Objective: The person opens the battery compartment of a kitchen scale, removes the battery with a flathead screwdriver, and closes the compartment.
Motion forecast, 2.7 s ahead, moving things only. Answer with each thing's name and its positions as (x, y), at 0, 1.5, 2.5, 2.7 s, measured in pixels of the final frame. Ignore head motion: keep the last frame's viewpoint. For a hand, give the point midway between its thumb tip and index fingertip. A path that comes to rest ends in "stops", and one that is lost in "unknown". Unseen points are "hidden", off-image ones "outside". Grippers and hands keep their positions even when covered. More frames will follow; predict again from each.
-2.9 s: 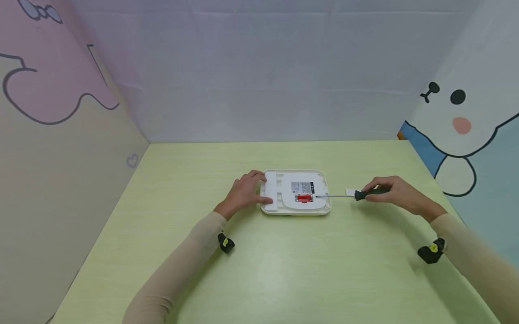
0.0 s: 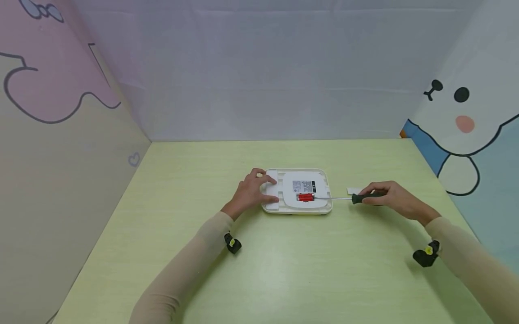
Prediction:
screwdriver with dark green handle: (351, 199) (393, 181) stops
right hand: (360, 198) (400, 184) (375, 172) (354, 176)

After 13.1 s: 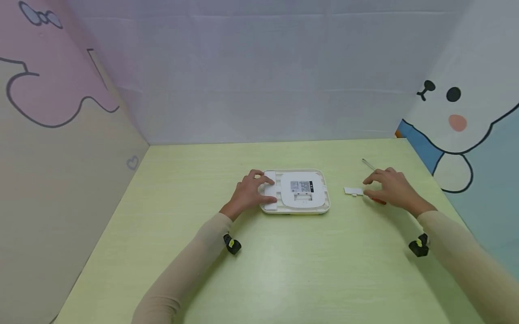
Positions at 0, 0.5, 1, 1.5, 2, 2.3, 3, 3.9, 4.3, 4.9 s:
small white battery cover: (354, 191) (353, 191) (353, 190) (336, 181) (316, 185) (306, 191) (301, 196) stops
right hand: (363, 189) (357, 192) (355, 192) (340, 183) (321, 188) (312, 193) (306, 199) (306, 198) (306, 187) (308, 184)

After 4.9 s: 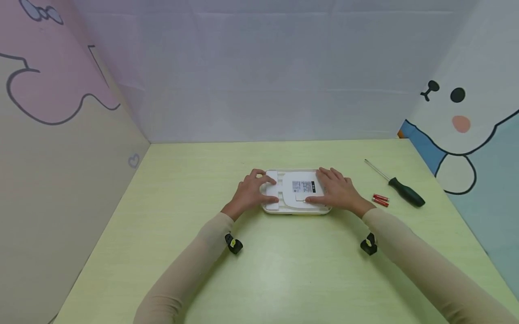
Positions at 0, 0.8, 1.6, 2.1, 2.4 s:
left hand: (275, 192) (275, 191) (260, 188) stops
right hand: (310, 185) (313, 181) (329, 190) stops

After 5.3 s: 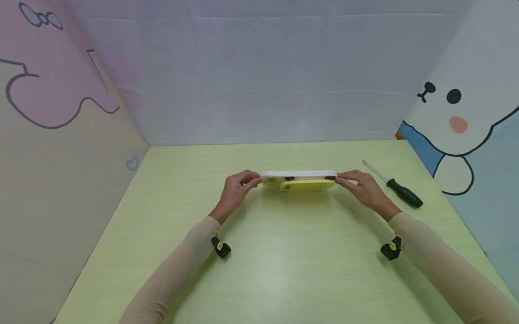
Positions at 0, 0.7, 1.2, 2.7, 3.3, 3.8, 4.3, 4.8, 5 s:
white and yellow kitchen scale: (298, 180) (297, 178) (296, 177) (294, 172) (295, 179) (294, 188) (295, 191) stops
left hand: (260, 179) (260, 176) (260, 172) (260, 165) (261, 173) (260, 183) (262, 189) (259, 183) (261, 179)
right hand: (336, 178) (334, 177) (332, 178) (325, 169) (325, 177) (323, 184) (324, 187) (326, 191) (329, 201)

